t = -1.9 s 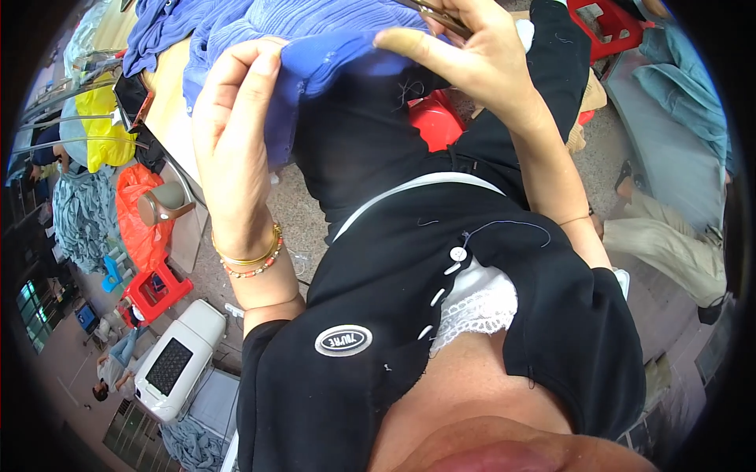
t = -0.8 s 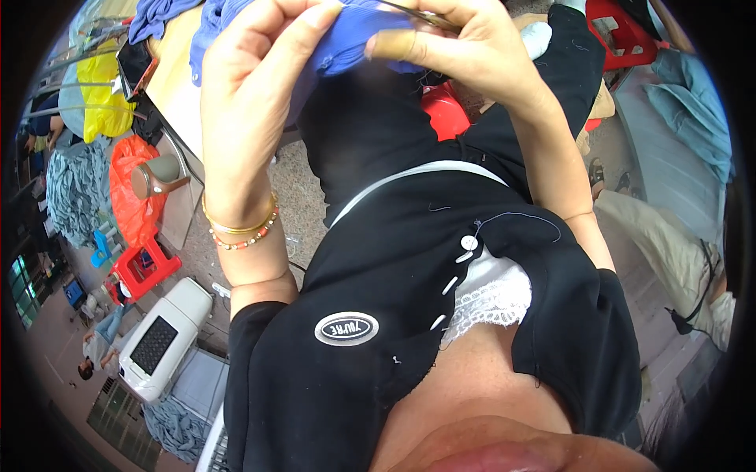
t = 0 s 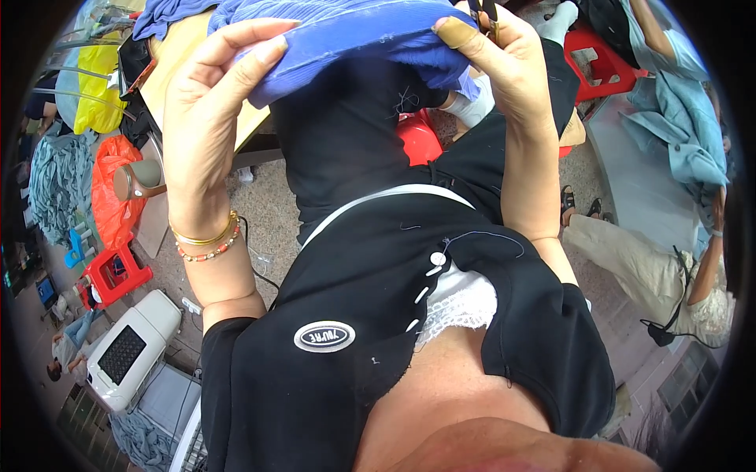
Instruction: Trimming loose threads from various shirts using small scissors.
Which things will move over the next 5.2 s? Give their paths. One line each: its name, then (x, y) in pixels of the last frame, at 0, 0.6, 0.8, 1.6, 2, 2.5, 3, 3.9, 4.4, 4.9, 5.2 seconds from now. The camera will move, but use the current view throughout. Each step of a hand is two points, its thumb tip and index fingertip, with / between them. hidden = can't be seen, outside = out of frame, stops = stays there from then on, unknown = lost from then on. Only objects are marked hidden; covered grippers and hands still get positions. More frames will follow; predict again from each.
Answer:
small thread snips: (483, 12) (536, 27) (664, 56) hidden hidden (439, 35) hidden (440, 87) (594, 19) hidden hidden
blue ribbed shirt: (354, 41) outside outside outside outside outside outside outside stops
blue ribbed shirt: (169, 14) (169, 14) (169, 14) (169, 14) outside hidden hidden outside hidden hidden outside
left hand: (267, 47)/(283, 22) (252, 83)/(258, 37) (205, 24)/outside unknown
right hand: (426, 25)/(427, 22) (486, 30)/(471, 21) (624, 33)/(621, 12) (563, 39)/(538, 22) (536, 75)/(513, 65) (416, 37)/(424, 23) unknown

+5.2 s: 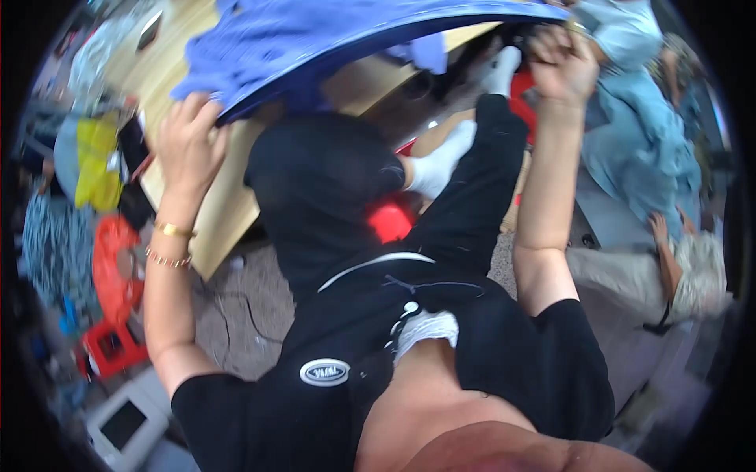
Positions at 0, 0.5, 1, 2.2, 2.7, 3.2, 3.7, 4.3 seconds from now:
small thread snips: hidden hidden hidden (324, 187) (282, 202) (289, 200) (288, 201) (271, 207)
blue ribbed shirt: (319, 35) (326, 92) (357, 126) (266, 193) (254, 199) (259, 198) (262, 199) (255, 200)
left hand: (220, 123)/(217, 108) (233, 159)/(226, 140) (260, 211)/(271, 199) (275, 212)/(261, 203) (261, 220)/(264, 200) (269, 219)/(263, 200) (289, 225)/(266, 200) (273, 220)/(260, 211)
right hand: (577, 29)/(569, 32) (577, 64)/(571, 66) (573, 73)/(566, 76) (326, 209)/(309, 170) (299, 209)/(281, 186) (306, 208)/(276, 189) (306, 211)/(285, 183) (296, 210)/(271, 188)

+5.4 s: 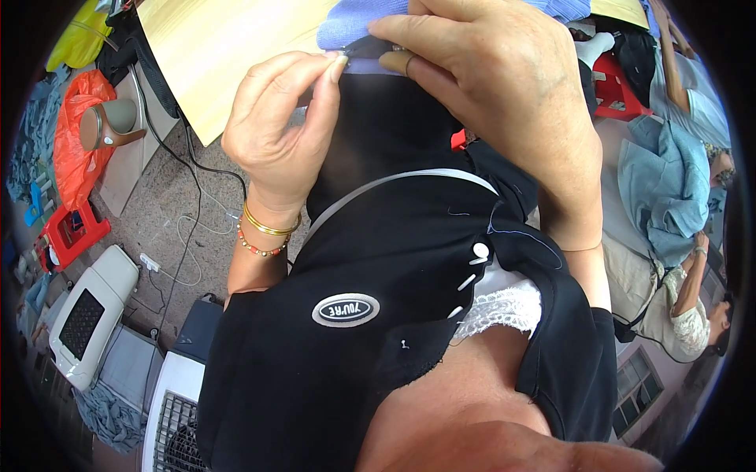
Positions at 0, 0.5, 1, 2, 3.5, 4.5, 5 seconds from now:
small thread snips: (373, 48) (413, 21) (568, 54) (499, 51) (471, 50) (438, 57) (509, 49)
blue ribbed shirt: (357, 24) (393, 43) (454, 41) (421, 24) (401, 26) (408, 22) (426, 22)
left hand: (334, 65)/(333, 54) (322, 78)/(317, 66) (395, 76)/(394, 25) (391, 40)/(388, 31) (350, 38)/(356, 32) (361, 43)/(369, 40) (401, 52)/(412, 24)
right hand: (408, 62)/(405, 38) (448, 37)/outside (562, 65)/(576, 25) (497, 79)/(513, 22) (483, 88)/(496, 27) (464, 92)/(465, 50) (509, 79)/(526, 34)

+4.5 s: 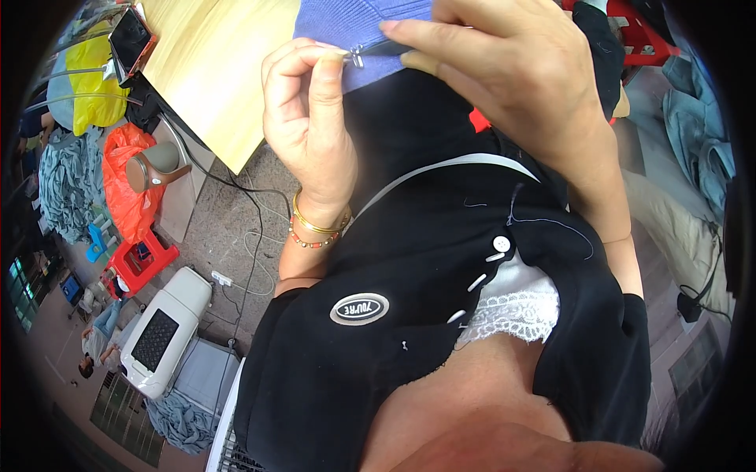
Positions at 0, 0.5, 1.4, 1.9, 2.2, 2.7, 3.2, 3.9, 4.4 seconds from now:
small thread snips: (384, 48) (456, 10) (389, 37) (376, 40) (420, 19) (576, 38) (514, 32) (484, 30) (442, 36)
blue ribbed shirt: (354, 24) (375, 15) (350, 14) (344, 11) (357, 13) outside outside outside outside
left hand: (323, 58)/(331, 52) (374, 50)/(361, 23) (333, 48)/(333, 44) (331, 50)/(329, 45) (330, 56)/(326, 54) (417, 43)/(410, 10) (403, 33)/(391, 27) (406, 41)/(400, 39) (331, 29)/(334, 6)
right hand: (427, 73)/(408, 31) (474, 42)/outside (404, 39)/outside (413, 59)/(403, 26) (450, 35)/(443, 1) (539, 31)/outside (515, 55)/(516, 5) (488, 49)/(490, 7) (451, 47)/(458, 4)

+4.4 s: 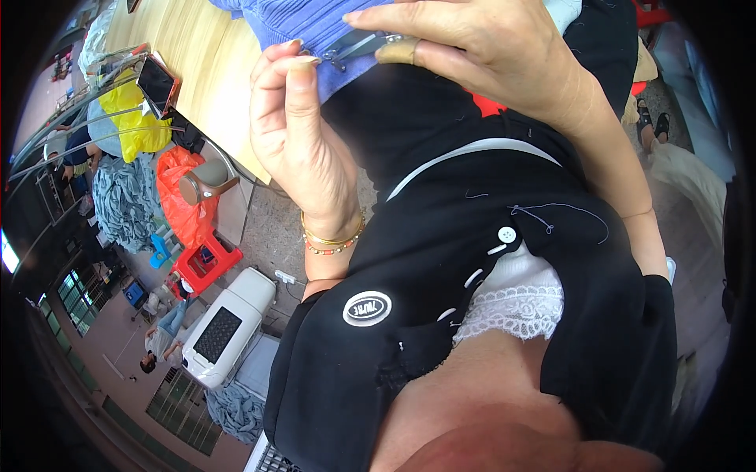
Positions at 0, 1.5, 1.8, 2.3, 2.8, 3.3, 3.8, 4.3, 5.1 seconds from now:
small thread snips: (366, 45) (463, 13) (449, 17) (413, 30) (413, 23) (440, 3) (399, 31) (361, 46) (526, 0)
blue ribbed shirt: (310, 21) (335, 16) (337, 13) (335, 8) (337, 5) (335, 3) (326, 14) (306, 20) (346, 24)
left hand: (280, 69)/(283, 46) (361, 57)/(344, 33) (354, 50)/(347, 45) (340, 47)/(334, 48) (326, 51)/(317, 45) (347, 48)/(341, 36) (297, 53)/(298, 45) (299, 57)/(297, 53) (298, 92)/(277, 83)
right hand: (383, 49)/(365, 10) (464, 34)/outside (458, 38)/outside (424, 45)/(409, 8) (426, 34)/(417, 4) (455, 22)/outside (408, 44)/(391, 3) (389, 60)/(366, 22) outside

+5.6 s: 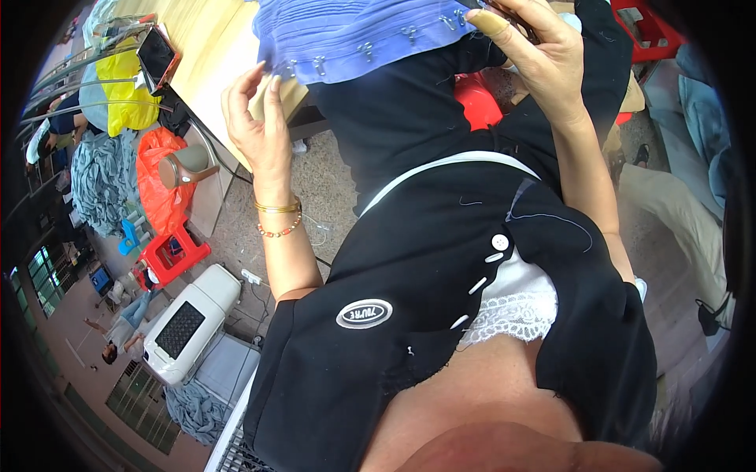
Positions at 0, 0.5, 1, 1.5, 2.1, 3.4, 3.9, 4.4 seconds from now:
small thread snips: (508, 14) (469, 27) (423, 47) (398, 54) (480, 21) (473, 27) (440, 36) (428, 34)
blue ribbed shirt: (354, 33) (354, 23) (345, 27) (340, 28) (349, 21) outside outside outside
left hand: (276, 81)/(261, 69) (348, 64)/(333, 40) (351, 69)/(343, 60) (369, 75)/(358, 66) (372, 64)/(364, 48) (382, 41)/(389, 26) stops
right hand: (467, 23)/outside (453, 43)/outside (430, 63)/(415, 17) (402, 50)/(391, 26) (458, 35)/outside (476, 47)/(476, 9) (448, 52)/(439, 20) (441, 45)/(437, 12)

